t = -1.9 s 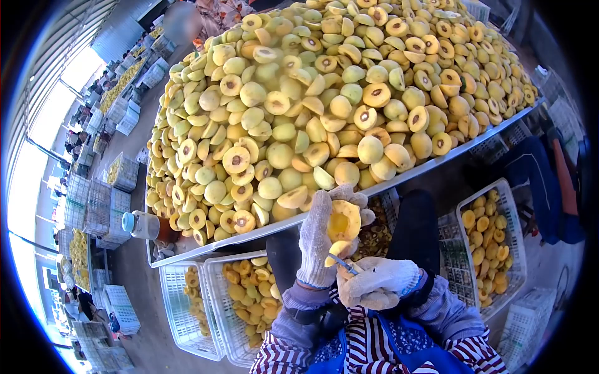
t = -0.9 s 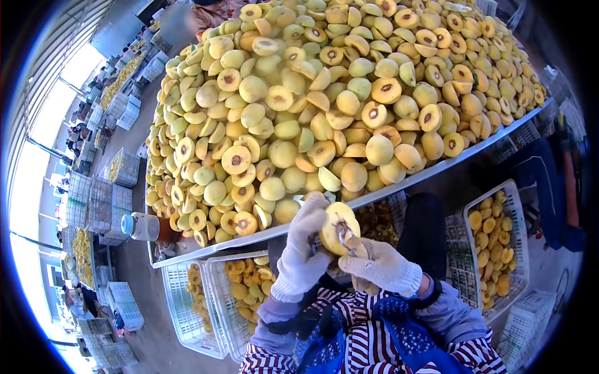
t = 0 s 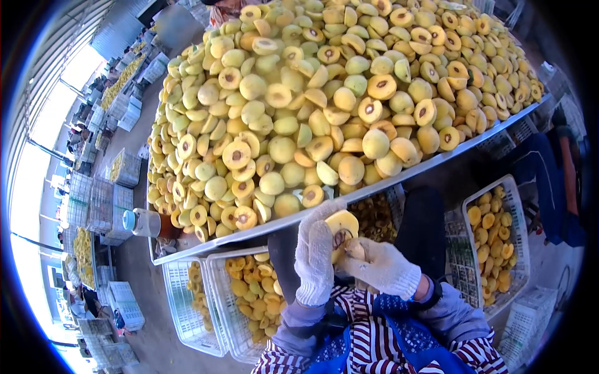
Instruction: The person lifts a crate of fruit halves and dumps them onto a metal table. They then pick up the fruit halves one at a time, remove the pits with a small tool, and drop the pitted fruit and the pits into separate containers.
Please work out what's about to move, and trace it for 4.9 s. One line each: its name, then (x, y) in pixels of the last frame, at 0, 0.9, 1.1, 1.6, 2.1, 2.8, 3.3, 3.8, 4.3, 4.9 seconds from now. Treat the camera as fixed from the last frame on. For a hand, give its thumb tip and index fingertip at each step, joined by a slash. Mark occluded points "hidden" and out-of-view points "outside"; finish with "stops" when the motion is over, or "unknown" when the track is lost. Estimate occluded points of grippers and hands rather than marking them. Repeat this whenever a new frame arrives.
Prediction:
small metal pitting tool: (349, 245) (343, 247) (346, 247) (360, 262) (361, 266) (357, 256) (363, 238) (347, 239) (353, 244) (356, 242)
yellow peach half: (341, 232) (327, 237) (329, 242) (360, 238) (389, 251) hidden hidden hidden hidden hidden
pale yellow-green peach half: (327, 173) (327, 173) (327, 173) (327, 173) (327, 173) (327, 173) (321, 174) (345, 211) (332, 224) (352, 225)
left hand: (318, 226)/(330, 208) (297, 237)/(307, 208) (305, 240)/(310, 213) (353, 238)/(348, 220) (357, 237)/(371, 210) (248, 251)/(238, 245) (330, 185)/(319, 167) (329, 215)/(339, 190) (300, 212)/(316, 193) (336, 221)/(337, 200)
right hand: (340, 260)/(346, 257) (337, 273)/(333, 266) (337, 271)/(339, 261) (348, 283)/(354, 298) (363, 277)/(365, 295) (352, 276)/(358, 289) (358, 254)/(361, 269) (339, 256)/(333, 252) (345, 258)/(346, 251) (344, 259)/(342, 262)

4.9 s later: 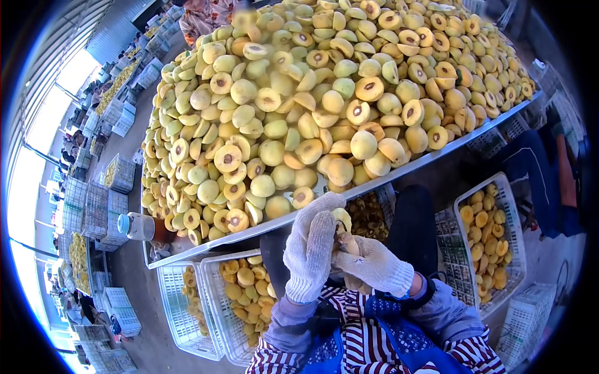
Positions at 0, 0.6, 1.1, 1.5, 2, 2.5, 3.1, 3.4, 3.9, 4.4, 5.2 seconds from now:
small metal pitting tool: (343, 239) (370, 219) (356, 225) (361, 221) (357, 221) (341, 238) (321, 255) (331, 264) (349, 266) (350, 260) (327, 257)
pale yellow-green peach half: (339, 223) (339, 243) (325, 242) (337, 240) (332, 237) (303, 236) (303, 251) (317, 241) (337, 251) (326, 244) (313, 235)
left hand: (323, 219)/(324, 199) (346, 246)/(337, 233) (324, 240)/(322, 222) (344, 238)/(323, 217) (336, 236)/(317, 217) (281, 228)/(293, 211) (273, 253)/(287, 222) (303, 252)/(303, 221) (354, 247)/(352, 221) (360, 232)/(359, 213) (281, 218)/(307, 207)
right hand: (331, 256)/(330, 259) (361, 236)/(362, 222) (345, 238)/(350, 227) (346, 228)/(349, 222) (342, 229)/(347, 225) (328, 254)/(330, 246) (318, 276)/(319, 264) (316, 281)/(315, 277) (336, 280)/(344, 295) (360, 282)/(378, 296) (323, 281)/(335, 292)

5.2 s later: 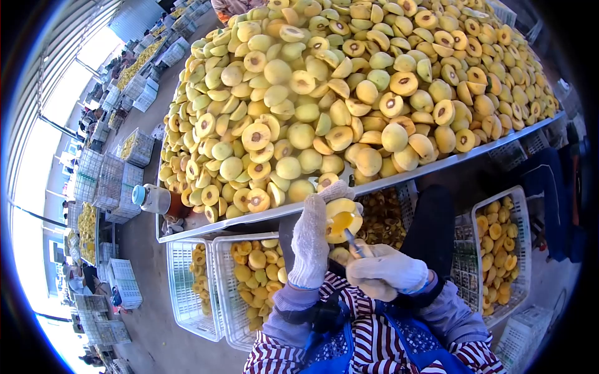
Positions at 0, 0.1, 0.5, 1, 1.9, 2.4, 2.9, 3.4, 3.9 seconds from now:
small metal pitting tool: (355, 244) (350, 242) (360, 240) (388, 219) (355, 213) (357, 237) (367, 251) (368, 222) (371, 223)
pale yellow-green peach half: (342, 220) (344, 216) (364, 211) (278, 228) hidden hidden hidden hidden hidden
yellow peach half: (310, 160) (310, 160) (310, 160) (310, 160) (331, 194) (364, 212) (312, 215) hidden hidden
pale yellow-green peach half: (288, 167) (288, 167) (288, 167) (288, 167) (288, 167) (288, 167) (288, 167) (302, 170) (333, 194)
left hand: (313, 198)/(338, 191) (318, 198)/(339, 186) (337, 199)/(357, 183) (270, 209)/(269, 206) (314, 177)/(330, 170) (352, 185)/(372, 195) (287, 187)/(315, 186) (302, 179)/(307, 155) (329, 184)/(333, 171)
right hand: (348, 268)/(357, 281) (343, 262)/(352, 273) (350, 261)/(357, 276) (381, 240)/(376, 242) (349, 238)/(348, 228) (347, 253)/(345, 258) (368, 283)/(371, 287) (363, 239)/(362, 237) (367, 236)/(373, 227)

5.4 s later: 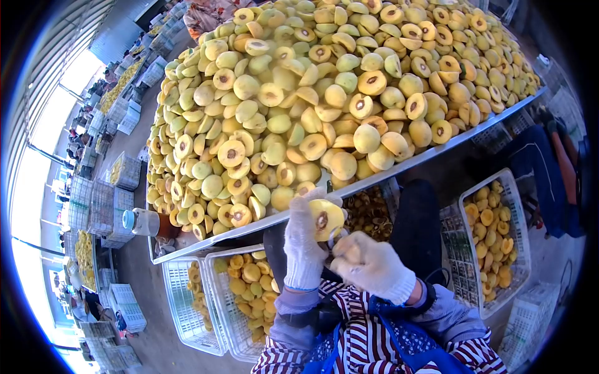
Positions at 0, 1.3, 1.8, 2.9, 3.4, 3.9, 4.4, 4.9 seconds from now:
small metal pitting tool: (339, 241) (350, 258) (360, 256) (346, 282) (349, 268) (352, 244) (347, 225) (348, 216)
pale yellow-green peach half: (325, 220) (335, 236) hidden (347, 263) (260, 256) hidden hidden hidden
yellow peach half: (304, 190) (304, 190) (304, 190) (304, 190) (304, 190) (304, 190) (310, 186) (329, 198)
left hand: (292, 200)/(325, 195) (355, 231)/(349, 212) (367, 224)/(364, 208) (319, 254)/(353, 233) (238, 249)/(248, 238) (289, 213)/(283, 205) (313, 189)/(299, 176) (307, 184)/(330, 176)
right hand: (334, 263)/(339, 245) (343, 276)/(347, 289) (356, 267)/(359, 285) (350, 296)/(341, 319) (351, 287)/(343, 301) (346, 267)/(346, 278) (341, 241)/(343, 245) (336, 233)/(342, 219)

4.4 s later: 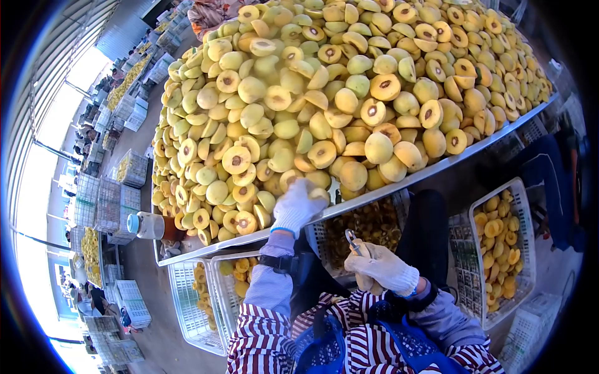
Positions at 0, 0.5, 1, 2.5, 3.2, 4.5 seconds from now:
small metal pitting tool: (355, 244) (356, 233) (354, 247) (363, 251) (351, 242) (358, 264)
yellow peach half: (318, 195) (338, 216) (358, 229) hidden hidden hidden
yellow peach half: hidden hidden hidden hidden (315, 198) (361, 241)
left hand: (321, 200)/(307, 184) (314, 202)/(339, 190) (339, 214)/(358, 209) (265, 234)/(258, 228) (323, 203)/(307, 186) (352, 229)/(360, 216)
right hand: (348, 261)/(350, 264) (344, 253)/(350, 235) (344, 267)/(351, 257) (361, 272)/(365, 276) (348, 256)/(361, 253) (348, 288)/(355, 296)

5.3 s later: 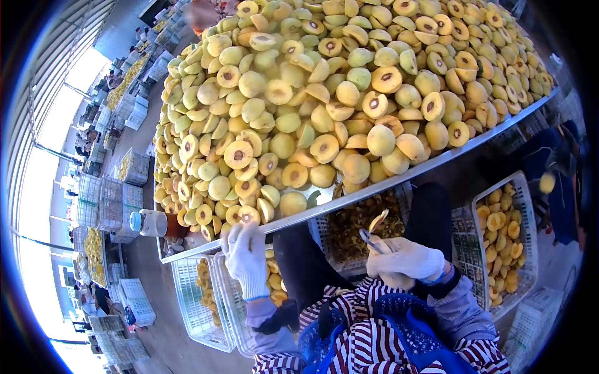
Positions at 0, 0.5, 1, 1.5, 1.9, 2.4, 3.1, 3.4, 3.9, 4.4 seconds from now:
small metal pitting tool: (371, 243) (366, 234) (351, 227) (353, 249) (364, 259) (351, 259) (358, 230) (361, 233) (369, 253) (365, 274)
yellow peach half: (295, 175) (298, 174) (332, 210) (356, 224) (374, 236) hidden hidden hidden hidden hidden
yellow peach half: (323, 175) (323, 175) (323, 175) (323, 175) (323, 175) (323, 175) (331, 203) (350, 221) (366, 227) (346, 235)
left hand: (257, 226)/(253, 220) (302, 184)/(287, 168) (310, 201)/(323, 188) (335, 212)/(346, 198) (366, 230)/(369, 207) (279, 227)/(265, 213) (308, 195)/(329, 180) (320, 210)/(342, 192) (363, 221)/(368, 205) (313, 211)/(344, 204)
right hand: (369, 265)/(373, 267) (360, 250)/(360, 247) (342, 248)/(348, 239) (343, 263)/(347, 263) (355, 289)/(356, 298) (354, 279)/(348, 279) (349, 248)/(348, 245) (350, 251)/(352, 245) (354, 276)/(361, 284) (365, 309)/(373, 312)

